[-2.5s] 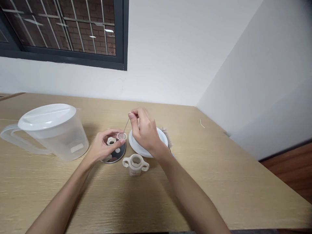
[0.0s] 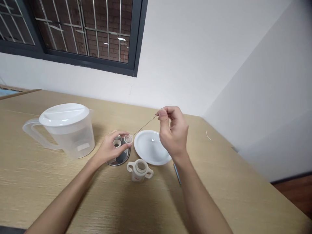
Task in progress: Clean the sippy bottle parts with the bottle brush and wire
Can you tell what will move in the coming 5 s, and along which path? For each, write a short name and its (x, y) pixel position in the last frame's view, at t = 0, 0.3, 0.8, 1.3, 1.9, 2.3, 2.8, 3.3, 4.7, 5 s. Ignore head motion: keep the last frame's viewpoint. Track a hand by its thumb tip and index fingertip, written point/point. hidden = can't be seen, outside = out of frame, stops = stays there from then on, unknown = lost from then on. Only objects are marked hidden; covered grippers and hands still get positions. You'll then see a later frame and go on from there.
thin wire cleaning brush: (145, 125) (143, 126) (137, 129) (133, 132) (132, 133) (131, 133) (131, 134) (131, 134) (125, 135) (125, 134)
right hand: (163, 112)/(160, 114) (159, 113)/(156, 116) (149, 117)/(146, 121) (138, 123)/(135, 126) (135, 124)/(134, 127) (135, 124)/(133, 127) (135, 125)/(132, 128) (134, 125)/(132, 128) (128, 131)/(126, 134) (128, 131)/(125, 134)

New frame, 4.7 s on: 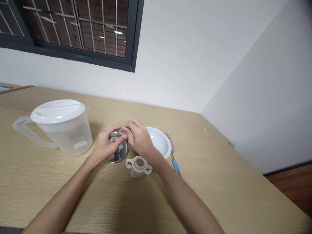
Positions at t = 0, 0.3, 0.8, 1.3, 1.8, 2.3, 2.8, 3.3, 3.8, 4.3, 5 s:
clear silicone bottle spout: (123, 132) (123, 132) (125, 133) (126, 135) (127, 137) (126, 137) (127, 136) (126, 136) (128, 137) (124, 132) (121, 129)
thin wire cleaning brush: (123, 131) (123, 131) (126, 131) (127, 131) (133, 127) (142, 123) (142, 123) (138, 126) (131, 129) (125, 130) (121, 122)
left hand: (126, 136)/(124, 129) (126, 136)/(124, 128) (128, 138)/(127, 129) (126, 140)/(127, 131) (128, 142)/(129, 133) (129, 141)/(128, 133) (129, 141)/(128, 132) (129, 140)/(128, 132) (130, 141)/(128, 132) (126, 137)/(126, 129) (124, 133)/(121, 126)
right hand: (126, 128)/(124, 131) (126, 128)/(123, 131) (129, 126)/(126, 129) (131, 124)/(129, 128) (142, 117)/(138, 121) (158, 110)/(154, 115) (156, 110)/(152, 115) (150, 113)/(146, 118) (136, 119)/(133, 123) (128, 126)/(126, 130) (152, 114)/(148, 119)

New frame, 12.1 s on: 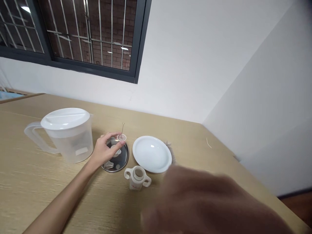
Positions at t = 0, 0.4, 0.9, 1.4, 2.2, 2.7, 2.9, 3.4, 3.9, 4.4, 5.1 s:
clear silicone bottle spout: (122, 138) (128, 146) (128, 148) (128, 147) (127, 148) (127, 147) (127, 146) (126, 145) (127, 145) (125, 143) (127, 146)
thin wire cleaning brush: (122, 131) (128, 142) (130, 143) (132, 140) (133, 138) (133, 137) (130, 138) (128, 138) (129, 140) (128, 140) (132, 140)
left hand: (123, 142)/(121, 135) (129, 150)/(127, 141) (129, 153)/(129, 143) (129, 153)/(130, 143) (129, 153)/(130, 144) (129, 151)/(129, 143) (129, 151)/(129, 142) (128, 149)/(127, 140) (128, 150)/(128, 141) (126, 148)/(127, 140) (127, 151)/(129, 143)
right hand: (159, 180)/(145, 176) (131, 136)/(131, 138) (133, 136)/(130, 141) (138, 131)/(136, 141) (143, 126)/(140, 133) (143, 125)/(140, 130) (138, 127)/(134, 131) (132, 129)/(131, 137) (132, 130)/(132, 140) (130, 133)/(131, 142) (136, 129)/(137, 138)

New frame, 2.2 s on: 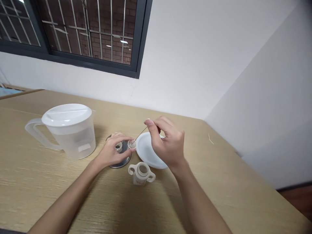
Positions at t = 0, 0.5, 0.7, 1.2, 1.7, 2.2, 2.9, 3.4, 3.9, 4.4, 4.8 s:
thin wire cleaning brush: (140, 135) (140, 134) (136, 134) (133, 135) (134, 136) (133, 137) (137, 136) (141, 134) (144, 133) (148, 131) (148, 131)
right hand: (150, 122)/(147, 130) (151, 121)/(146, 127) (145, 123)/(140, 127) (138, 125)/(136, 134) (137, 126)/(137, 136) (135, 130)/(135, 138) (142, 126)/(142, 135) (148, 122)/(147, 133) (155, 120)/(154, 132) (163, 117)/(161, 128) (161, 117)/(160, 129)

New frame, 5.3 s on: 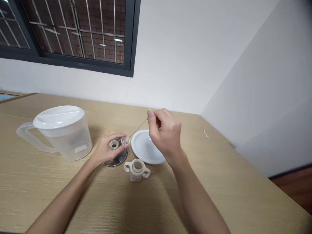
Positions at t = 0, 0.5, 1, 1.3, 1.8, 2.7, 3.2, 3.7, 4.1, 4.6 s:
thin wire cleaning brush: (138, 128) (137, 129) (134, 130) (130, 131) (127, 134) (123, 135) (129, 132) (131, 131) (133, 130) (136, 128)
right hand: (151, 113)/(151, 124) (150, 114)/(150, 125) (143, 117)/(143, 127) (133, 121)/(133, 130) (128, 125)/(128, 133) (125, 130)/(124, 134) (133, 123)/(133, 130) (137, 120)/(136, 128) (143, 117)/(142, 125) (148, 114)/(146, 123)

